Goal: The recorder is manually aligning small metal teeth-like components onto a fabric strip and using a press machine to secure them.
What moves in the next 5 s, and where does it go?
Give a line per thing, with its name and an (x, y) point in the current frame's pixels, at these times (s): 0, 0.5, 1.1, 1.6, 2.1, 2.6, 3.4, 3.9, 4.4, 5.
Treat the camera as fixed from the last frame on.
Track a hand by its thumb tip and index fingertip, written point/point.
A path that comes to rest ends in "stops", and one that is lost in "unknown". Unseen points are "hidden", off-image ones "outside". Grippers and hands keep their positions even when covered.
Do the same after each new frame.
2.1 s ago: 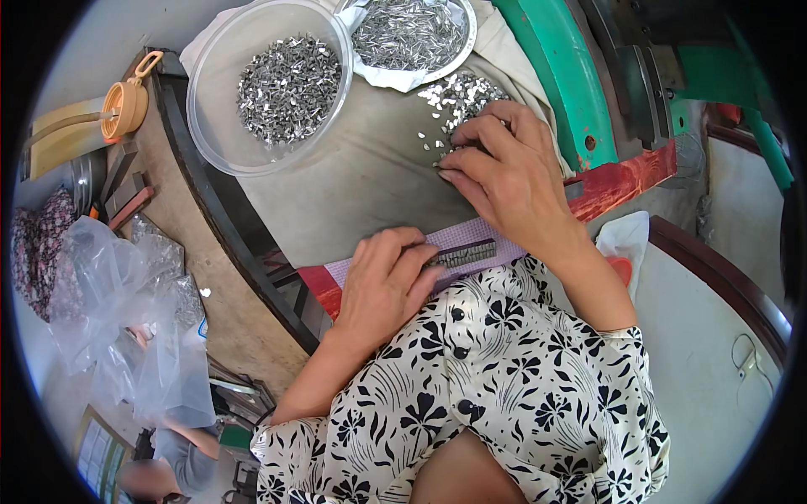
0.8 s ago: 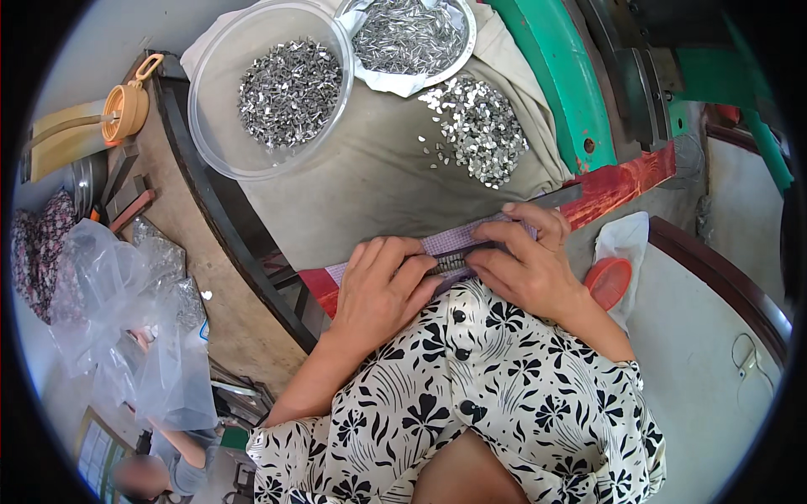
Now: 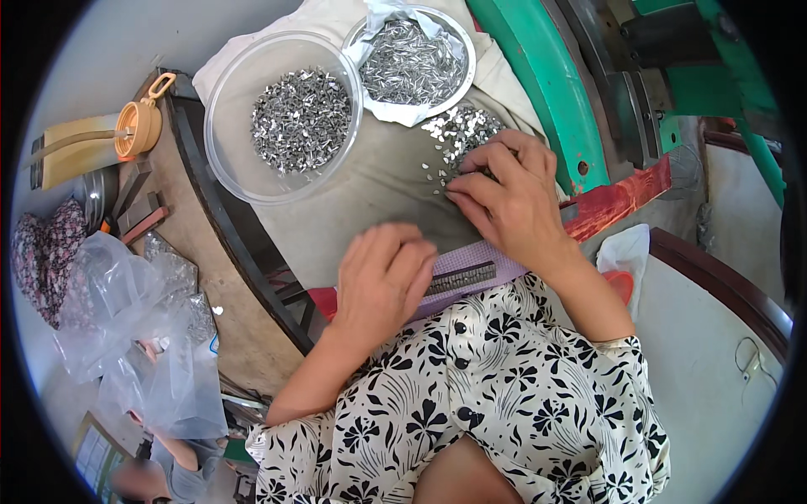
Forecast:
dark slotted metal jig bar: (454, 278) (454, 278) (454, 278) (454, 278) (470, 274) (487, 269) (472, 274) (468, 272) (459, 276) (445, 255)
left hand: (429, 263)/(427, 251) (431, 202)/(426, 197) (421, 225)/(413, 217) (427, 224)/(421, 218) (459, 278)/(456, 269) (476, 281)/(477, 271) (463, 291)/(458, 277) (460, 292)/(455, 275) (454, 298)/(449, 276) (410, 279)/(409, 258)
right hand: (462, 201)/(460, 189) (471, 211)/(475, 198) (480, 289)/(479, 280) (489, 230)/(481, 218) (462, 207)/(464, 197) (506, 260)/(514, 252) (494, 285)/(491, 276) (487, 287)/(483, 278) (502, 286)/(502, 272) (489, 262)/(488, 246)

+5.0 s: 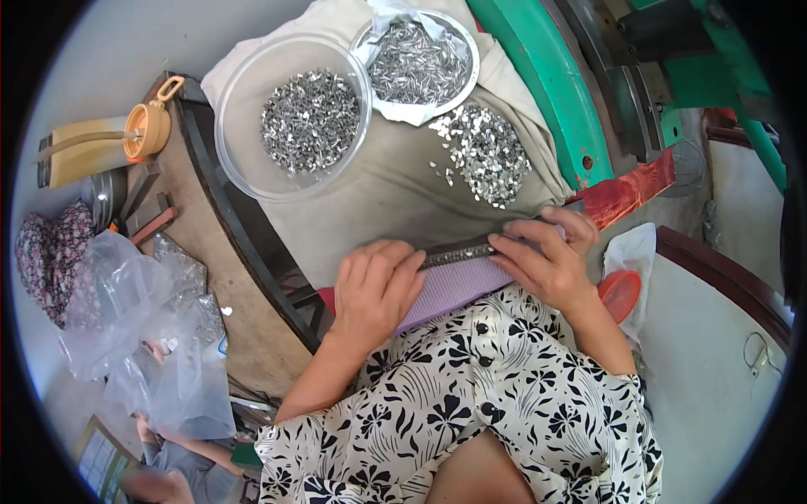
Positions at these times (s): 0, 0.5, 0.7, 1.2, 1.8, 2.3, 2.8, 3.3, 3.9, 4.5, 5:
dark slotted metal jig bar: (454, 253) (443, 245) (442, 243) (445, 248) (444, 251) (445, 251) (444, 250) (419, 253) (443, 248) (438, 269) (452, 263)
left hand: (420, 279)/(419, 257) (412, 266)/(403, 247) (412, 264)/(405, 247) (413, 268)/(406, 250) (412, 270)/(405, 252) (411, 271)/(404, 250) (415, 270)/(408, 249) (417, 269)/(408, 245) (424, 270)/(420, 251) (426, 285)/(424, 261) (422, 281)/(417, 255)
right hand: (498, 261)/(497, 244) (488, 248)/(489, 230) (490, 246)/(489, 230) (488, 251)/(489, 232) (486, 258)/(489, 233) (487, 257)/(493, 235) (467, 268)/(465, 258) (445, 257)/(443, 249) (460, 224)/(460, 217) (459, 260)/(454, 252) (424, 101)/(416, 94)

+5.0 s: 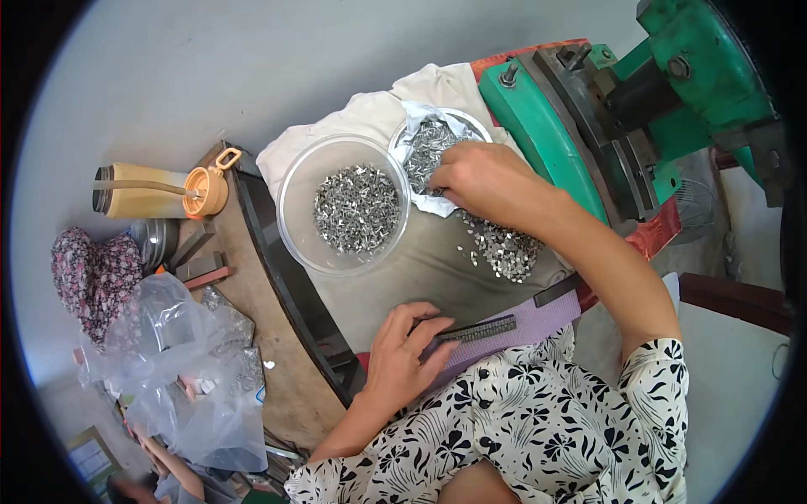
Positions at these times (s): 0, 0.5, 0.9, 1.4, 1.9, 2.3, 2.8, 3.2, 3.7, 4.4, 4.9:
dark slotted metal jig bar: (477, 331) (477, 332) (477, 332) (477, 332) (477, 332) (477, 332) (477, 332) (467, 334) (456, 336) (443, 339) (443, 341)
small bunch of thin metal pins: hidden (419, 178) (427, 179) (449, 141) (449, 152) (447, 138) (451, 174) (457, 309) (448, 320) (428, 335) (433, 335)
left hand: (450, 348)/(446, 325) (415, 273)/(412, 249) (398, 199)/(393, 174) (443, 156)/(439, 139) (434, 152)/(430, 147) (439, 148)/(438, 147) (436, 242)/(443, 219) (441, 352)/(435, 331) (433, 356)/(425, 338) stops
right hand: (451, 190)/(444, 184) (441, 183)/(439, 178) (430, 177)/(431, 169) (452, 136)/(445, 143) (451, 145)/(437, 156) (451, 141)/(440, 147) (454, 181)/(453, 175) (467, 314)/(469, 307) (455, 324)/(457, 317) (437, 340)/(443, 330) (443, 341)/(445, 330)

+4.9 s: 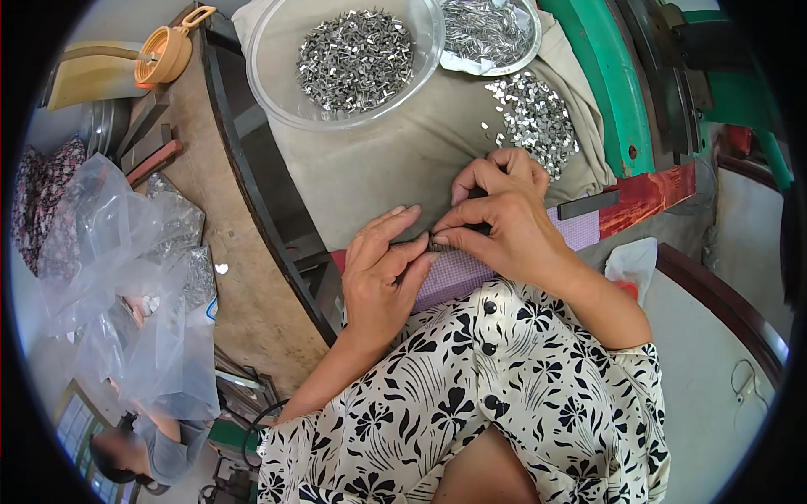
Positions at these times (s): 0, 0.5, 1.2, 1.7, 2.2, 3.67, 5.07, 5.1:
dark slotted metal jig bar: (441, 244) (446, 243) (452, 239) (459, 240) (461, 239) (467, 237) stops
small bunch of thin metal pins: (432, 236) (433, 237) (449, 235) (460, 231) (476, 230) (503, 225) (486, 222) (482, 225)
right hand: (443, 244)/(447, 231) (447, 240)/(453, 225) (462, 241)/(469, 225) (469, 240)/(478, 225) (483, 238)/(493, 222) (510, 233)/(515, 221) (499, 232)/(497, 215) (496, 235)/(495, 217)

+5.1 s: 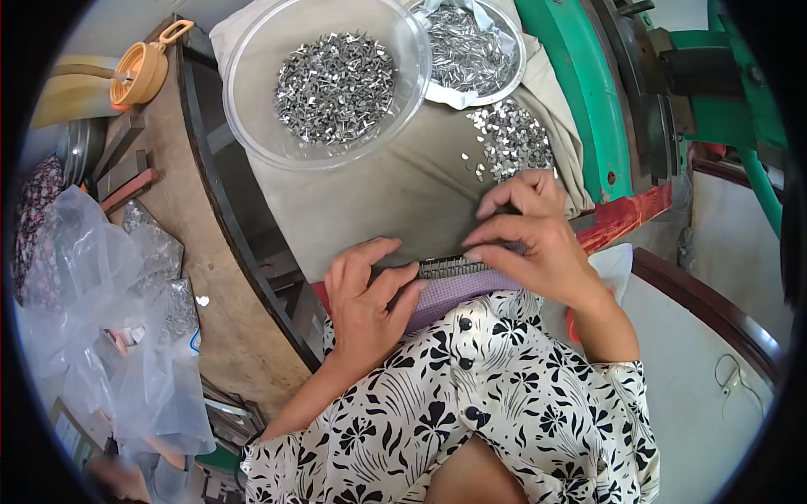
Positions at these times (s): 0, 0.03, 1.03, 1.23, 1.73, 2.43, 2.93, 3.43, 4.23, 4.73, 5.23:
flat gray steel plate: (580, 222) (580, 222) (580, 222) (580, 222) (580, 222) (580, 222) (558, 228) (554, 225) (567, 237) (540, 242) (455, 267)
small bunch of thin metal pins: (464, 251) (460, 254) (479, 202) (476, 142) hidden hidden hidden hidden hidden hidden hidden
left hand: (415, 289)/(409, 270) (415, 289)/(409, 270) (415, 289)/(407, 271) (415, 290)/(406, 271) (415, 290)/(409, 272) (410, 286)/(405, 269) (410, 287)/(405, 272) (406, 283)/(402, 272) (402, 281)/(395, 270) (399, 283)/(393, 271) (397, 273)/(389, 275)
right hand: (477, 260)/(475, 244) (474, 262)/(473, 245) (484, 202)/(491, 196) (482, 143)/(489, 134) (513, 242)/(516, 231) (495, 272)/(492, 264) (578, 235)/(586, 219) (570, 239)/(578, 215) (576, 254)/(589, 235) (555, 256)/(569, 237) (482, 280)/(488, 257)

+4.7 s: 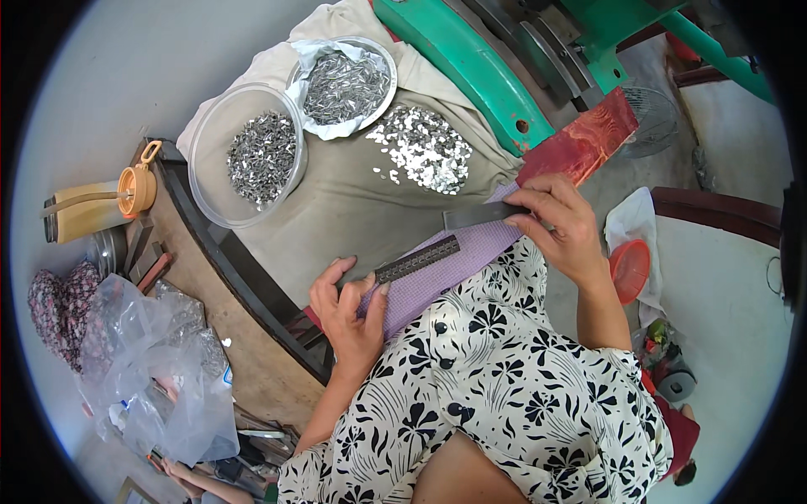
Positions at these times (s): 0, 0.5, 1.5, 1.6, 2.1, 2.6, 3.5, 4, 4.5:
flat gray steel plate: (484, 214) (407, 262) (416, 256) (415, 255) (415, 257) (410, 259) (433, 219) (444, 218) (442, 224)
right hand: (509, 223)/(512, 199) (446, 267)/(436, 245) (455, 253)/(452, 229) (456, 254)/(453, 228) (459, 259)/(450, 237) (453, 269)/(439, 240) (477, 228)/(473, 201) (483, 229)/(480, 203) (481, 235)/(477, 208)

